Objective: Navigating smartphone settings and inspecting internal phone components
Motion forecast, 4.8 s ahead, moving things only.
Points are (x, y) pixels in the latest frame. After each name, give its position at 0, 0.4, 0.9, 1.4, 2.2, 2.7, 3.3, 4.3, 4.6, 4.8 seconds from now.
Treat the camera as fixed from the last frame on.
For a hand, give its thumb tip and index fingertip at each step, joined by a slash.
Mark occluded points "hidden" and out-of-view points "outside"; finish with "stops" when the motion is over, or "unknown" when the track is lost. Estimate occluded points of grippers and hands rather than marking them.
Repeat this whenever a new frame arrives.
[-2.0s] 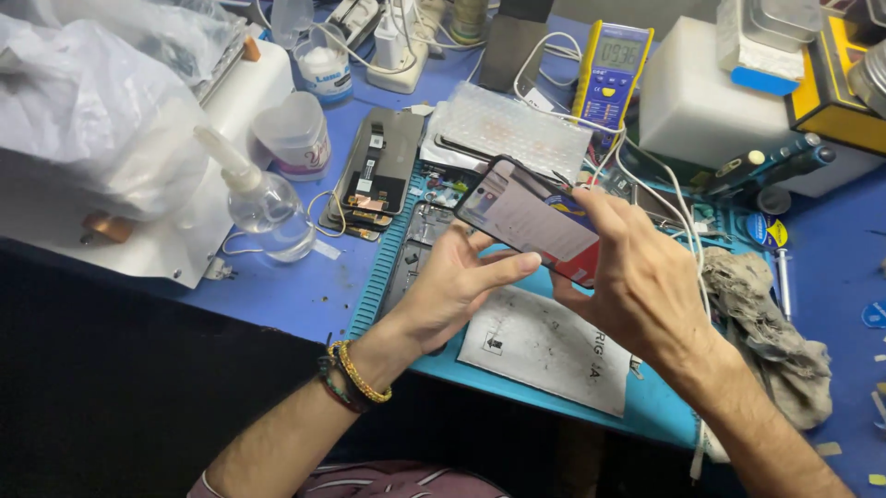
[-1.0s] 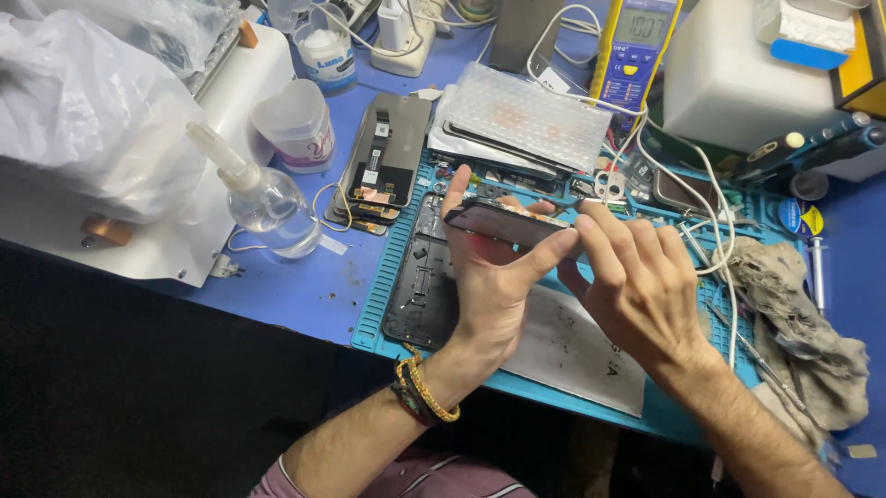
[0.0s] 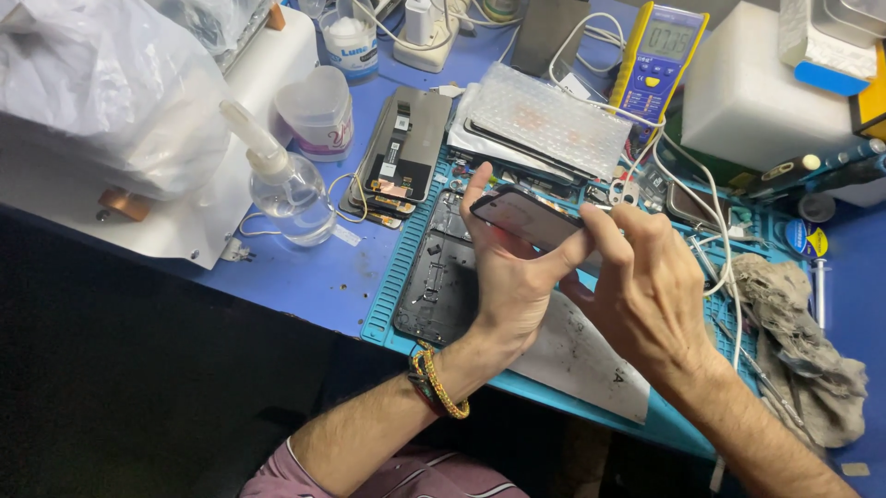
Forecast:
smartphone with open back: (540, 227) (541, 224) (543, 226) (542, 222) (553, 232) (551, 231) (552, 230) (558, 225) stops
left hand: (589, 236)/(491, 171) (585, 234)/(491, 175) (586, 230)/(501, 189) (588, 233)/(498, 185) (573, 205)/(543, 176) (560, 204)/(545, 176) (562, 202)/(544, 171) (547, 194)/(551, 178) (540, 193)/(549, 175) (536, 194)/(550, 174)
right hand: (579, 248)/(590, 213) (571, 254)/(588, 215) (580, 270)/(585, 213) (579, 259)/(587, 210) (574, 273)/(597, 198) (569, 271)/(598, 195) (571, 273)/(589, 194) (574, 282)/(595, 185) stops

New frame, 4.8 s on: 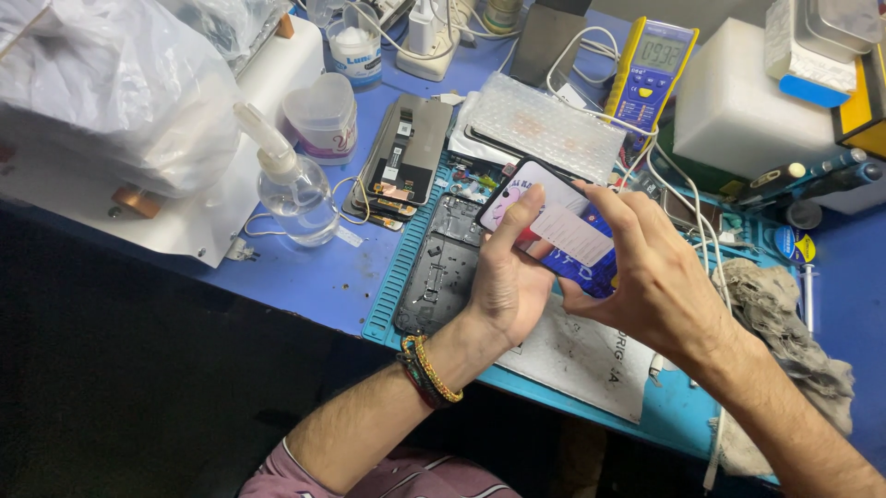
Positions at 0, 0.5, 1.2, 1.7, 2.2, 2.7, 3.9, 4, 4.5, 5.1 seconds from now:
smartphone with open back: (556, 227) (555, 226) (554, 226) (554, 222) (552, 224) (550, 224) (586, 189) (614, 165) (700, 104) (653, 102)
left hand: (534, 196)/(547, 178) (527, 195)/(548, 187) (525, 192)/(549, 184) (513, 189)/(542, 181) (507, 190)/(539, 186) (507, 191)/(539, 186) (527, 152)/(568, 125) (543, 135)/(601, 126) (623, 223)/(652, 106) (602, 220)/(605, 85)
right hand: (573, 279)/(587, 185) (567, 279)/(588, 187) (568, 283)/(597, 191) (564, 282)/(595, 182) (565, 279)/(586, 186) (569, 280)/(577, 182) (574, 257)/(647, 156) (588, 234)/(684, 133) (643, 153)/(728, 95) (617, 188)/(691, 97)

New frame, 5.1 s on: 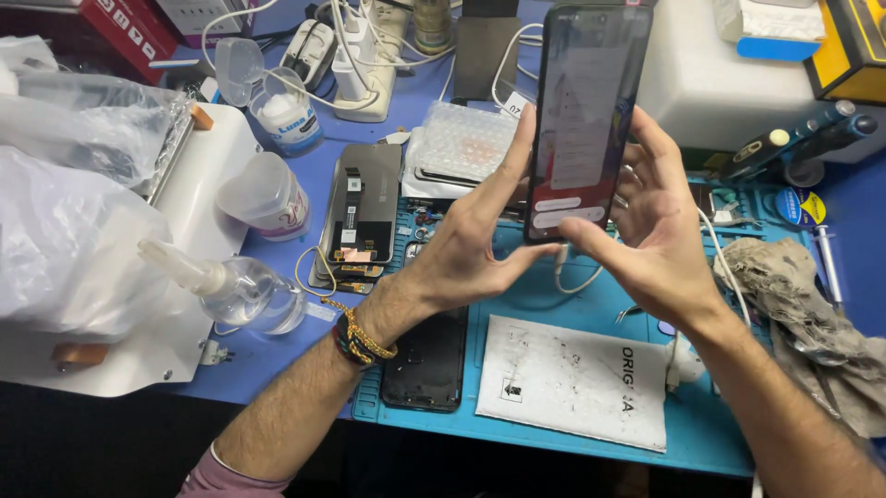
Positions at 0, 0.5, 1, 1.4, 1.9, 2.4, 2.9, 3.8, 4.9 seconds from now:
smartphone with open back: (586, 125) (588, 131) (570, 171) (532, 220) (496, 245) (499, 249) (487, 240) (473, 232) (468, 232)
left hand: (566, 254)/(527, 122) (550, 244)/(531, 128) (576, 296)/(498, 135) (580, 329)/(453, 215) (564, 343)/(416, 240) (560, 346)/(419, 239) (553, 339)/(406, 236) (547, 326)/(387, 230) (548, 327)/(382, 233)
right hand: (569, 224)/(627, 108) (548, 246)/(635, 114) (593, 246)/(629, 144) (552, 102)/(558, 98) (517, 228)/(480, 133) (487, 128)/(505, 140) (526, 252)/(477, 129) (547, 229)/(533, 199) (562, 235)/(547, 224)

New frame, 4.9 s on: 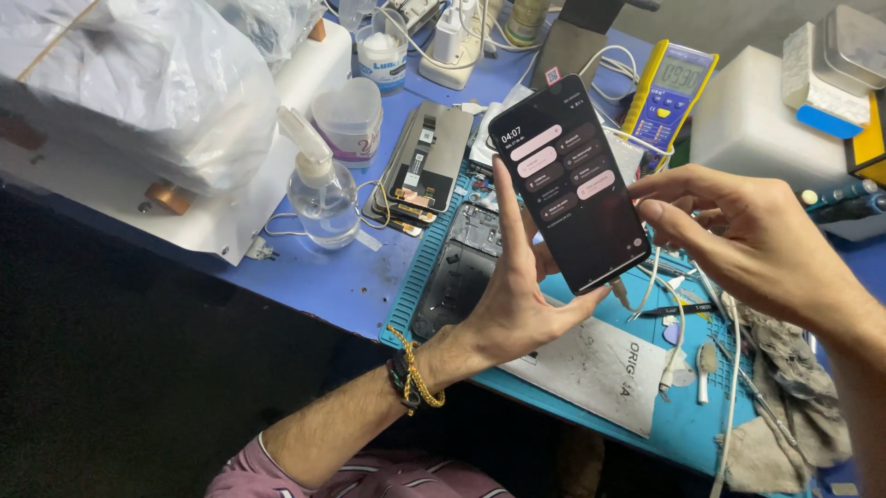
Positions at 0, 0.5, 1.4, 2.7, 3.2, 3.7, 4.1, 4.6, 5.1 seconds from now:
smartphone with open back: (569, 185) (566, 184) (567, 184) (568, 186) (566, 184) (574, 184) (584, 188) (594, 202) (592, 203)
left hand: (608, 288)/(493, 167) (611, 284)/(488, 162) (608, 285)/(492, 164) (609, 286)/(491, 165) (607, 283)/(490, 165) (616, 281)/(496, 163) (624, 281)/(511, 167) (624, 295)/(527, 174) (621, 298)/(526, 177)
right hand: (645, 212)/(628, 202) (637, 245)/(621, 216) (641, 213)/(633, 167) (617, 173)/(644, 105) (620, 193)/(623, 150) (667, 236)/(628, 195) (664, 254)/(633, 218) (683, 240)/(636, 244) (684, 241)/(637, 245)

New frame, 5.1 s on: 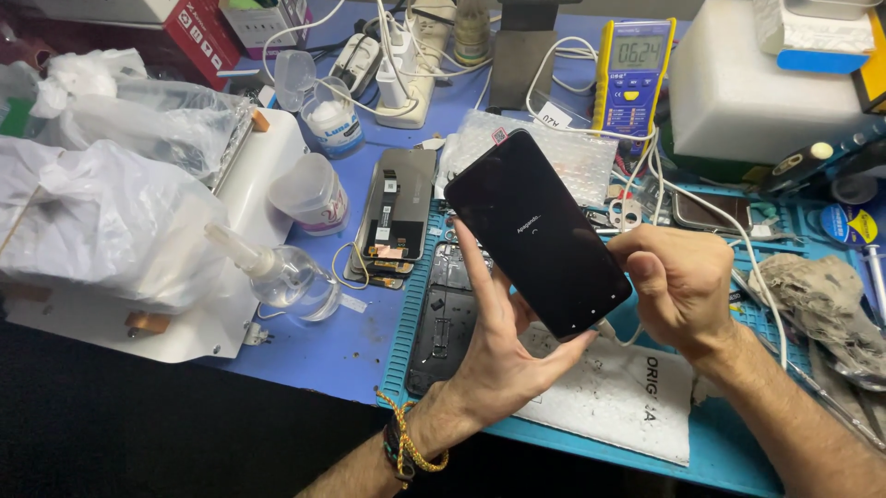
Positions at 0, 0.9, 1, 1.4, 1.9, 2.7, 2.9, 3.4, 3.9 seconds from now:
smartphone with open back: (537, 235) (536, 232) (536, 232) (531, 231) (534, 231) (482, 258) (471, 260) (455, 282) (489, 317)
white charging cable: (695, 199) (695, 199) (695, 199) (695, 199) (695, 199) (693, 203) (688, 203) (690, 217) (701, 235)
left hand: (591, 332)/(457, 227) (591, 329)/(455, 224) (591, 331)/(455, 223) (590, 329)/(454, 223) (588, 328)/(458, 220) (529, 258)/(476, 205) (536, 266)/(453, 210) (518, 286)/(421, 215) (573, 361)/(510, 252)
right hand: (641, 259)/(609, 262) (633, 255)/(610, 261) (634, 256)/(610, 260) (621, 253)/(610, 258) (577, 259)/(565, 247) (561, 264)/(564, 263) (581, 271)/(572, 264) (633, 283)/(642, 273) (706, 378)/(710, 261)

